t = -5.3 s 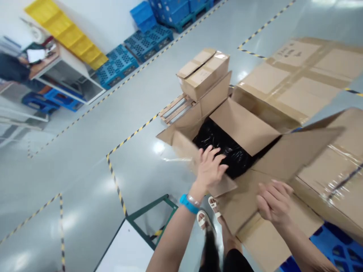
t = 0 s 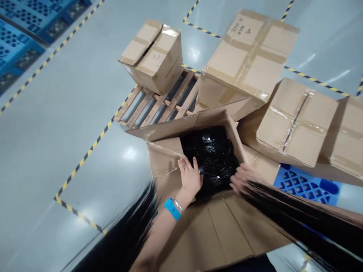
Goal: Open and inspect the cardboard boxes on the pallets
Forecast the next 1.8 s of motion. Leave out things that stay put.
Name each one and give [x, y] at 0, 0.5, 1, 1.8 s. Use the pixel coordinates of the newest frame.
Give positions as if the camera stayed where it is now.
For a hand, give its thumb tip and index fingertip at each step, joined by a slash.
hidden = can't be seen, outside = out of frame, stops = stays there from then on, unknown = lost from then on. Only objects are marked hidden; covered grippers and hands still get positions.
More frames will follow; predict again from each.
large cardboard box of black cables: [204, 170] [208, 171] [219, 171] [219, 170]
coiled black cable bundle: hidden hidden [203, 169] [191, 149]
left hand: [203, 176]/[194, 159] [198, 177]/[200, 180] [197, 175]/[197, 162] [186, 150]/[194, 145]
right hand: [235, 178]/[240, 183] [258, 168]/[263, 174] [258, 169]/[257, 171] [263, 167]/[261, 171]

